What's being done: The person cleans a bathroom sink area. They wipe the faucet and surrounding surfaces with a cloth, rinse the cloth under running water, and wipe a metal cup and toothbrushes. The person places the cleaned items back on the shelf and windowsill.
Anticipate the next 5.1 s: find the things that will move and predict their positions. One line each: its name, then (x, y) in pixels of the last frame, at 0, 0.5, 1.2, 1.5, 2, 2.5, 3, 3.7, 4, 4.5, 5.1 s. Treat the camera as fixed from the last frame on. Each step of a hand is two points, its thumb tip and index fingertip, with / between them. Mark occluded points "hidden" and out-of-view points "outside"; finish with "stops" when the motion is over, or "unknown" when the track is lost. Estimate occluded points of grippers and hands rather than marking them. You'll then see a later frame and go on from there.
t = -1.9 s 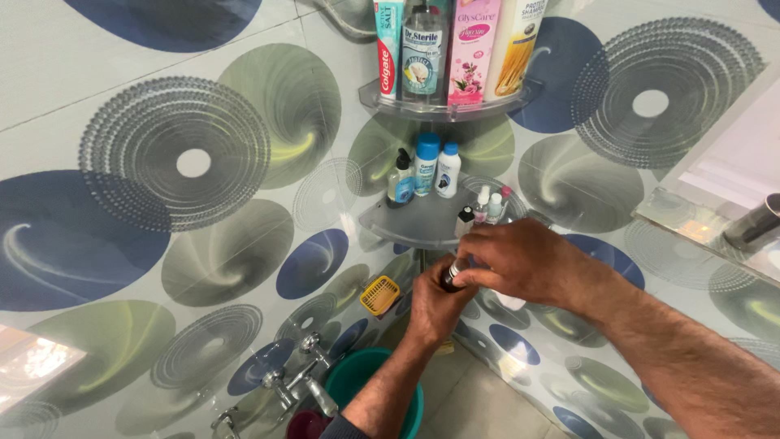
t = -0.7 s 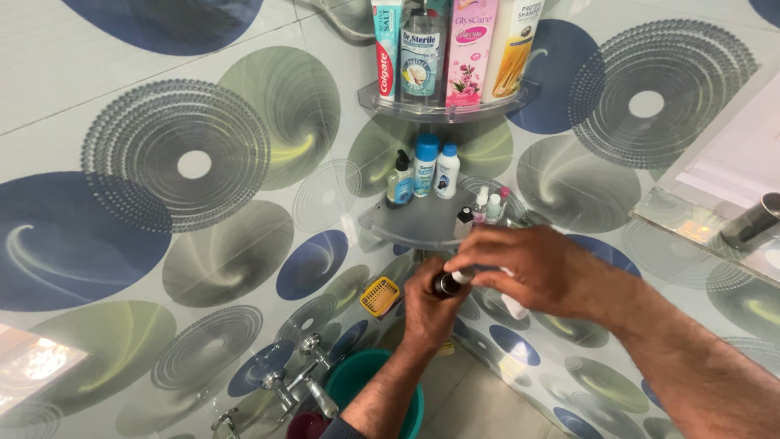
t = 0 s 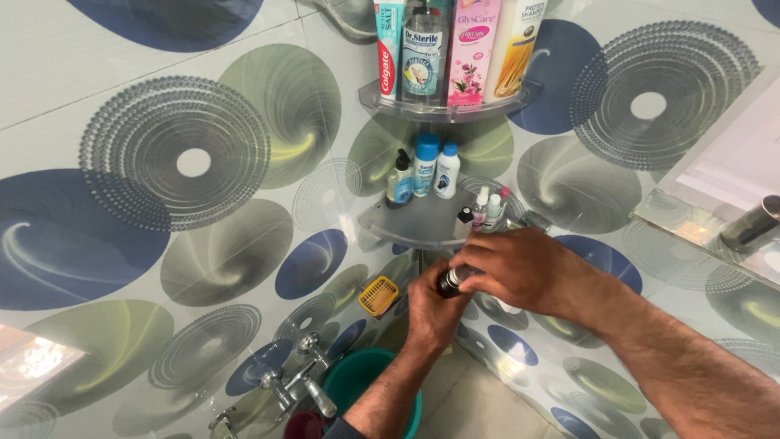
small dark brown bottle: (446, 287) (448, 283) (445, 276) (444, 274) (443, 275) (440, 273) (444, 279) (448, 277) (450, 287) (461, 281) (439, 281)
silver bottle cap: (457, 276) (454, 275) (452, 263) (450, 261) (448, 264) (447, 260) (446, 269) (453, 263) (457, 263) (464, 263) (440, 263)
white tissue: (507, 305) (516, 300) (511, 296) (508, 296) (503, 295) (499, 294) (497, 286) (494, 275) (437, 274) (468, 254) (464, 262)
left hand: (473, 283)/(460, 281) (469, 280)/(459, 283) (469, 276)/(461, 266) (470, 271)/(458, 272) (469, 274)/(459, 271) (469, 272)/(460, 265) (468, 275)/(462, 266) (471, 277)/(465, 268) (473, 284)/(466, 273) (478, 303)/(468, 262) (466, 275)/(459, 265)
right hand: (463, 292)/(461, 267) (463, 281)/(465, 248) (458, 280)/(451, 245) (457, 277)/(474, 254) (457, 278)/(472, 249) (451, 275)/(453, 237) (444, 271)/(462, 257) (465, 246)/(463, 242) (436, 271)/(442, 268) (486, 240)/(473, 247) (468, 274)/(469, 271)

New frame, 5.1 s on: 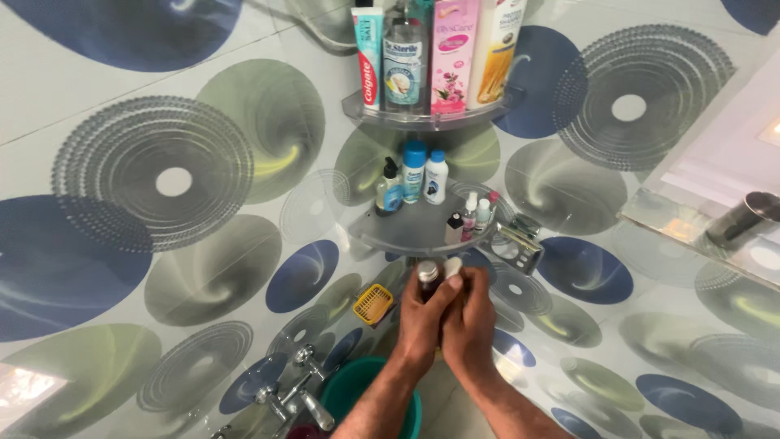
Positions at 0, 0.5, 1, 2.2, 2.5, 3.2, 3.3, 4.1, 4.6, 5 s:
small dark brown bottle: (428, 288) (403, 295) (413, 309) (418, 297) (436, 302) (428, 269) (420, 264) (447, 274) (453, 295) (419, 282)
silver bottle cap: (428, 270) (393, 284) (410, 294) (411, 282) (431, 287) (426, 252) (417, 249) (445, 261) (456, 274) (421, 265)
white tissue: (452, 268) (426, 296) (439, 345) hidden hidden (437, 282) (429, 283) (462, 289) hidden hidden
left hand: (454, 281)/(448, 271) (427, 284)/(425, 264) (436, 306)/(453, 292) (440, 285)/(445, 250) (472, 298)/(469, 270) (397, 269)/(440, 255) (400, 267)/(437, 255) (440, 275)/(455, 257) (494, 315)/(467, 251) (444, 271)/(438, 241)
right hand: (456, 280)/(458, 277) (430, 313)/(421, 286) (439, 299)/(425, 289) (445, 289)/(429, 302) (464, 295)/(444, 290) (453, 295)/(453, 251) (434, 309)/(437, 264) (438, 279)/(456, 271) (464, 251)/(461, 265) (449, 290)/(430, 272)

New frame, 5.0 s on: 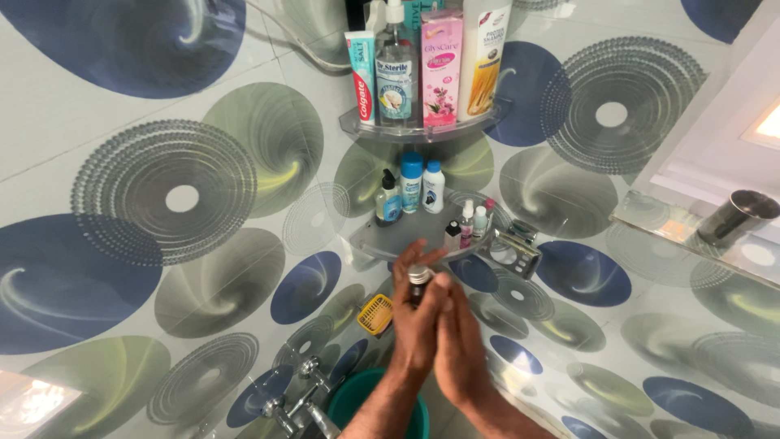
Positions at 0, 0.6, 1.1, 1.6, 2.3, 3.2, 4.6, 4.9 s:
small dark brown bottle: (418, 290) (405, 322) (442, 313) (430, 295) (426, 244) (438, 247) (445, 250) (445, 250)
silver bottle cap: (419, 273) (403, 307) (438, 300) (420, 283) (427, 234) (442, 239) (453, 243) (453, 243)
white tissue: hidden hidden hidden (483, 317) (475, 283) (461, 282) (625, 277) (602, 283)
left hand: (441, 278)/(435, 250) (427, 318)/(441, 281) (467, 299)/(459, 297) (451, 291)/(423, 282) (441, 252)/(426, 233) (448, 260)/(437, 243) (622, 272)/(625, 237) (687, 274)/(679, 239)
right hand: (447, 296)/(428, 280) (427, 304)/(411, 304) (475, 295)/(455, 325) (491, 288)/(480, 317) (484, 261)/(471, 281) (471, 261)/(458, 276) (651, 283)/(630, 253) (701, 301)/(679, 270)

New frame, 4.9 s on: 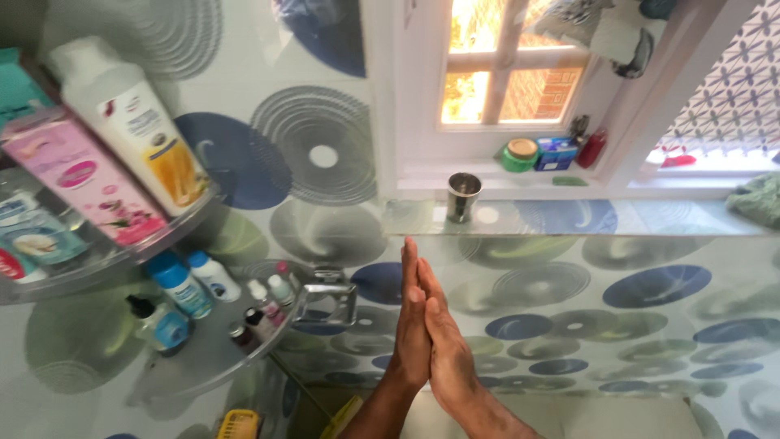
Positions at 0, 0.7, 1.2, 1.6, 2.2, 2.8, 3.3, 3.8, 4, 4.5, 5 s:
white tissue: (362, 323) (316, 369) outside hidden hidden hidden hidden hidden hidden outside outside
left hand: (414, 288)/(408, 245) (317, 389)/(289, 350) outside unknown
right hand: (439, 299)/(423, 269) (328, 381)/(304, 342) outside unknown

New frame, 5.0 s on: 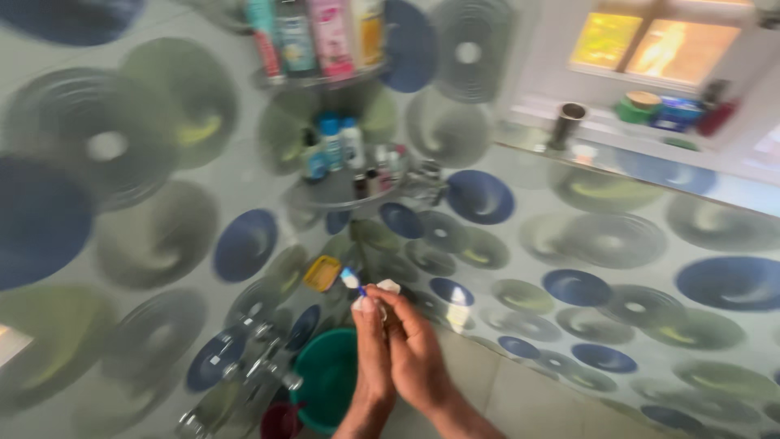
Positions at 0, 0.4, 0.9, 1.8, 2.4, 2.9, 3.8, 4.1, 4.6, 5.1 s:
white tissue: (388, 291) (567, 271) outside (442, 246) (401, 219) (397, 222) (398, 214) (399, 214) (402, 209) (412, 213)
blue and pink toothbrush: (362, 291) (540, 250) outside (426, 246) (401, 218) (393, 220) (391, 213) (393, 214) (398, 212) (409, 213)
green cloth: hidden outside outside (495, 216) (409, 195) (407, 187) (421, 196) (433, 190) (412, 185) (427, 192)
left hand: (369, 303)/(388, 299) (564, 261)/(570, 255) outside (451, 235)/(451, 241) (402, 222)/(389, 199) (401, 222)/(386, 209) (405, 216)/(389, 197) (406, 218)/(391, 204) (408, 209)/(395, 188) (417, 217)/(407, 201)
right hand: (388, 316)/(370, 292) (571, 279)/(589, 242) outside (502, 219)/(508, 203) (408, 209)/(405, 197) (405, 197)/(407, 185) (433, 208)/(420, 202) (444, 207)/(436, 191) (411, 194)/(409, 179) (435, 207)/(438, 204)

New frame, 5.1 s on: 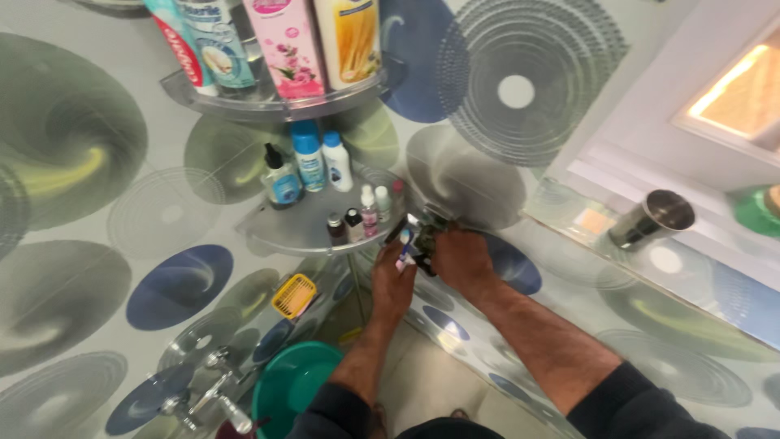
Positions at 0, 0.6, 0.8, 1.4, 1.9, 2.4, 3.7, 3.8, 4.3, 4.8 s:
white tissue: (406, 259) (400, 259) (401, 257) (382, 230) (310, 239) (341, 268) (375, 265) (369, 265) (366, 270) (379, 246)
blue and pink toothbrush: (406, 248) (395, 252) (395, 250) (369, 219) (264, 237) (316, 261) (367, 252) (362, 255) (358, 257) (371, 240)
green cloth: (428, 239) (419, 248) (420, 250) (411, 252) (389, 256) (388, 247) (409, 247) (401, 258) (383, 242) (458, 233)
left hand: (411, 265)/(402, 242) (407, 260)/(402, 235) (409, 258)/(406, 228) (395, 213)/(396, 223) (301, 211)/(319, 230) (339, 249)/(350, 256) (384, 260)/(378, 235) (377, 260)/(373, 234) (375, 267)/(367, 250) (387, 245)/(389, 237)
right hand: (437, 257)/(442, 252) (425, 264)/(421, 243) (424, 269)/(425, 243) (419, 276)/(415, 248) (405, 267)/(398, 240) (407, 269)/(391, 244) (435, 260)/(422, 231) (422, 273)/(411, 246) (382, 254)/(379, 233) (469, 256)/(474, 232)

